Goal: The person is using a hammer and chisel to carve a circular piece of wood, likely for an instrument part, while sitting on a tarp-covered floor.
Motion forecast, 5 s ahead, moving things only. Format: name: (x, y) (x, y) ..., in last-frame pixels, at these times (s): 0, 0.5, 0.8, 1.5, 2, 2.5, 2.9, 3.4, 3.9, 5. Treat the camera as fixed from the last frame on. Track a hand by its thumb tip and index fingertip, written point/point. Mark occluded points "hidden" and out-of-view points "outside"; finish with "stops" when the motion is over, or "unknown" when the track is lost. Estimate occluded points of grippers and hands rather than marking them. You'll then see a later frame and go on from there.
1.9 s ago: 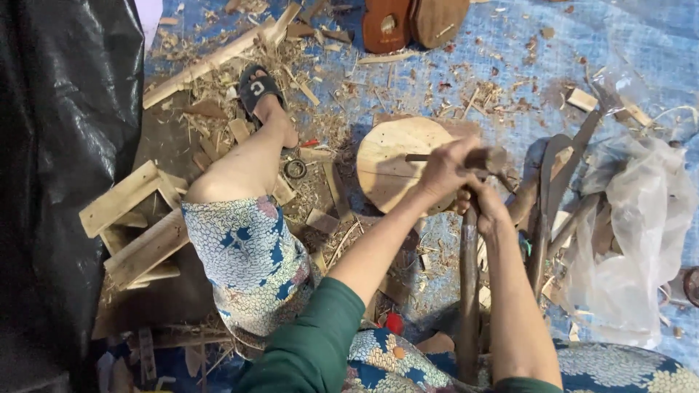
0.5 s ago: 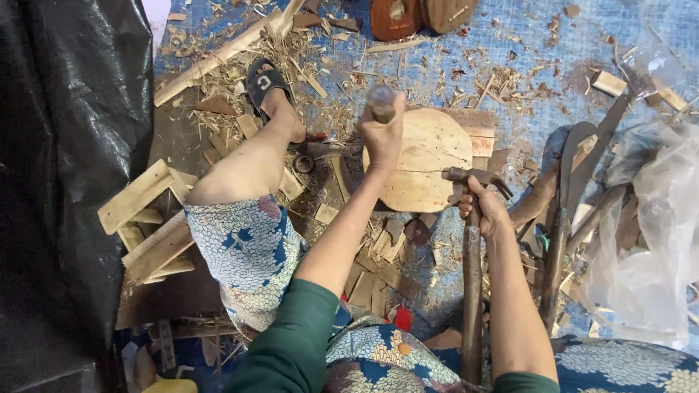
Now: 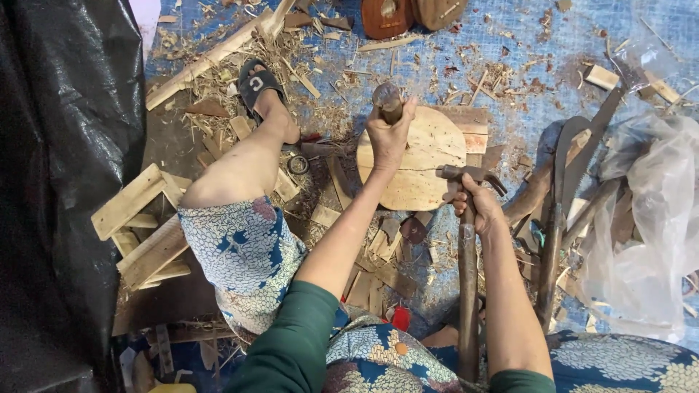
claw hammer with long wooden handle: (467, 233) (467, 232) (466, 233) (466, 233) (465, 234) (465, 233) (468, 232) (527, 165) (515, 84) (472, 238)
wooden-handled chisel: (389, 112) (402, 109) (397, 112) (389, 110) (386, 111) (395, 114) (420, 114) (423, 112) (424, 116) (419, 85)
left hand: (420, 99)/(411, 106) (431, 104)/(413, 96) (427, 105)/(408, 97) (415, 100)/(397, 94) (412, 101)/(394, 93) (421, 101)/(405, 95) (447, 108)/(433, 94) (443, 116)/(435, 92) (440, 122)/(433, 98) (438, 80)/(427, 66)
right hand: (468, 170)/(463, 186) (467, 170)/(462, 187) (466, 170)/(460, 186) (466, 170)/(460, 186) (465, 171)/(459, 187) (465, 170)/(462, 187) (467, 169)/(464, 186) (492, 77)/(498, 66) (472, 87)/(476, 89) (467, 172)/(464, 190)

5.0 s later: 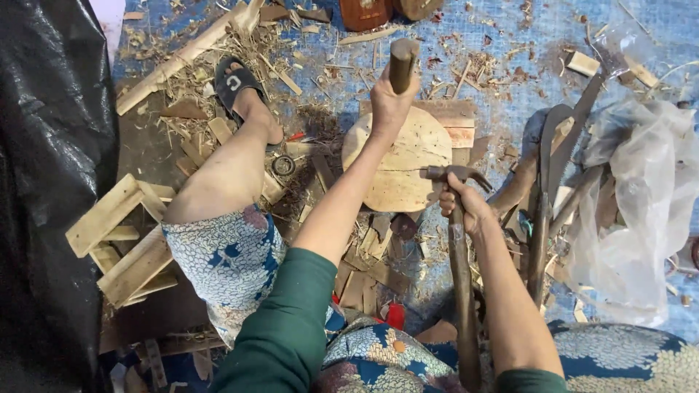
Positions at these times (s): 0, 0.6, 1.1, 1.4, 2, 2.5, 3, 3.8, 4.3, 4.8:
claw hammer with long wooden handle: (458, 234) (450, 228) (449, 230) (452, 231) (470, 234) (503, 248) (501, 247) (499, 247) (496, 249) (481, 238)
wooden-handled chisel: (399, 82) (332, 112) (322, 127) (323, 169) (384, 131) (447, 174) (442, 172) (441, 165) (440, 164) (431, 150)
left hand: (417, 76)/(407, 62) (327, 84)/(323, 87) (318, 94)/(316, 102) (335, 150)/(329, 154) (409, 127)/(397, 118) (469, 187)/(480, 175) (474, 179)/(469, 174) (470, 176)/(468, 166) (472, 168)/(465, 165) (454, 146)/(449, 146)
right hand: (451, 168)/(448, 185) (447, 165)/(443, 181) (452, 163)/(447, 181) (465, 167)/(458, 184) (496, 173)/(481, 184) (541, 187)/(523, 198) (536, 186)/(520, 196) (531, 185)/(519, 197) (529, 184)/(517, 196) (522, 178)/(495, 184)

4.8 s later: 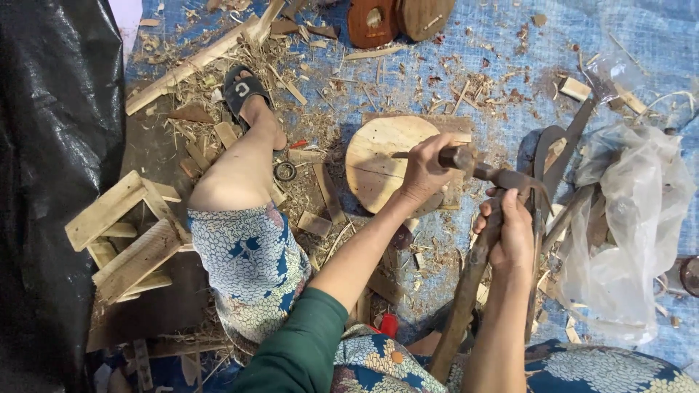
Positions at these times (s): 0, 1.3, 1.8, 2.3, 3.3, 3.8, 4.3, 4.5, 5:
claw hammer with long wooden handle: (483, 245) (506, 155) (509, 191) (494, 214) (446, 236) (447, 224) (441, 232) stops
wooden-handled chisel: (437, 156) (429, 142) (430, 134) (426, 145) (433, 188) (345, 129) (436, 187) stops
left hand: (459, 153)/(455, 154) (451, 133)/(446, 139) (452, 134)/(445, 134) (451, 138)/(451, 137) (462, 193)/(453, 195) (357, 99)/(356, 113) (465, 186)/(463, 191) (464, 183)/(462, 187) (461, 194)/(452, 189)
right hand: (524, 187)/(497, 192) (470, 142)/(482, 141) (496, 144)/(494, 156) (499, 146)/(498, 158) (447, 169)/(448, 176) (452, 166)/(449, 173) (438, 177)/(447, 178) (440, 176)/(447, 179) (446, 175)/(449, 179)

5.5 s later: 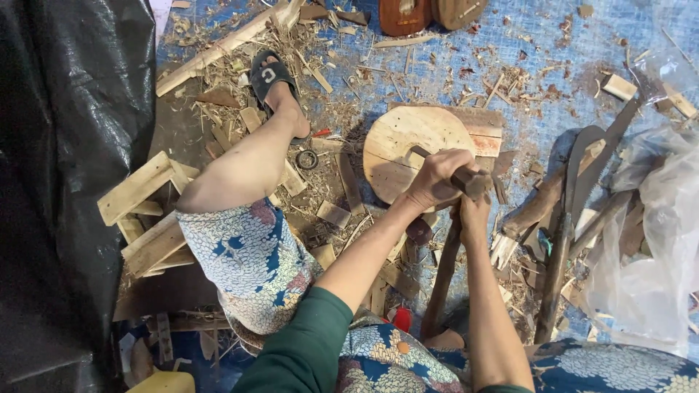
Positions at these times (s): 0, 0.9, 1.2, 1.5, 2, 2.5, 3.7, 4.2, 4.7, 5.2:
claw hammer with long wooden handle: (453, 238) (543, 151) (540, 150) (534, 147) (502, 139) (480, 240) (478, 226) stops
wooden-handled chisel: (451, 171) (433, 134) (436, 131) (440, 133) (438, 134) (451, 187) (370, 117) (372, 122) stops
left hand: (480, 171)/(470, 173) (457, 141)/(458, 124) (459, 137)/(457, 128) (461, 136)/(459, 127) (461, 135)/(458, 120) (479, 191)/(480, 189) (393, 92)/(385, 100) (393, 99)/(391, 122) stops
right hand: (466, 176)/(460, 192) (516, 138)/(522, 119) (508, 131)/(513, 112) (501, 129)/(495, 108) (489, 129)/(485, 110) (471, 176)/(470, 185) (472, 163)/(467, 177) stops

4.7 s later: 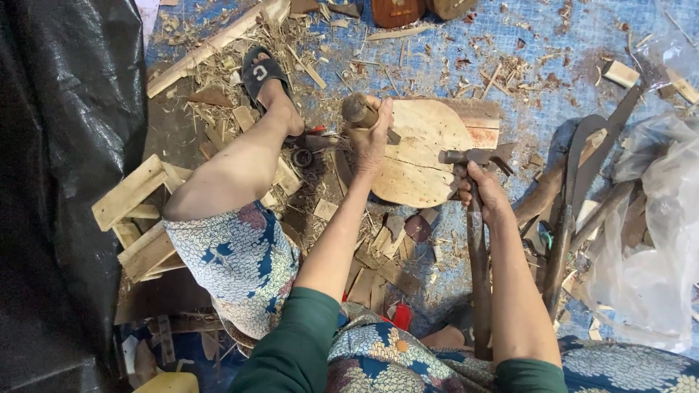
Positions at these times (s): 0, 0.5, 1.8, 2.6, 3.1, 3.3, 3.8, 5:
claw hammer with long wooden handle: (475, 224) (475, 223) (474, 225) (474, 224) (480, 208) (474, 102) (457, 126) (489, 228)
wooden-handled chisel: (368, 119) (370, 120) (364, 120) (377, 114) (375, 117) (380, 124) (396, 124) (380, 114)
left hand: (389, 97)/(388, 121) (391, 100)/(388, 123) (384, 97)/(382, 121) (400, 97)/(394, 109) (400, 102)/(394, 116) (406, 108)/(400, 116) (419, 118)/(412, 119) (399, 97)/(393, 108)
right hand: (469, 159)/(464, 174) (470, 159)/(463, 174) (470, 159)/(463, 173) (469, 159)/(464, 174) (457, 134)/(458, 146) (426, 94)/(442, 94) (387, 94)/(395, 99) (492, 143)/(482, 168)

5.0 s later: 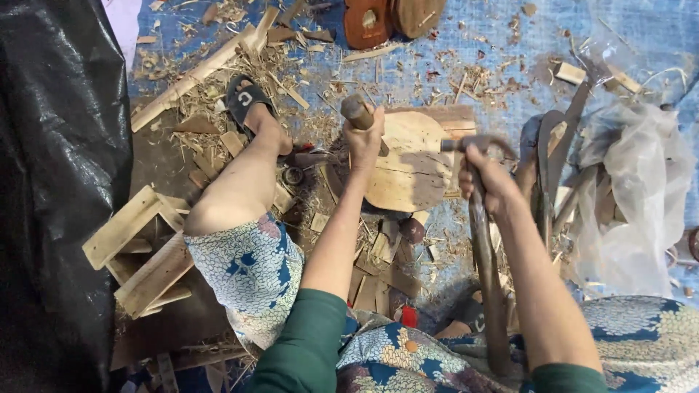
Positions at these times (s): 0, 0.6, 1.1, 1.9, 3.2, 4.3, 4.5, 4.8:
claw hammer with long wooden handle: (478, 218) (461, 237) (457, 234) (456, 234) (454, 235) (455, 234) (462, 214) (460, 98)
wooden-handled chisel: (364, 123) (336, 132) (343, 120) (331, 144) (342, 130) (349, 126) (354, 129) (363, 125)
left hand: (380, 106)/(376, 117) (337, 106)/(332, 114) (355, 100)/(336, 103) (308, 112)/(298, 119) (332, 94)/(333, 109) (355, 101)/(357, 114) (361, 106)/(363, 114) (376, 112)/(376, 116)
right hand: (470, 139)/(464, 163) (459, 171)/(450, 190) (457, 170)/(448, 189) (458, 171)/(448, 189) (457, 171)/(446, 190) (454, 171)/(450, 189) (444, 145)/(444, 159) (362, 85)/(363, 69)

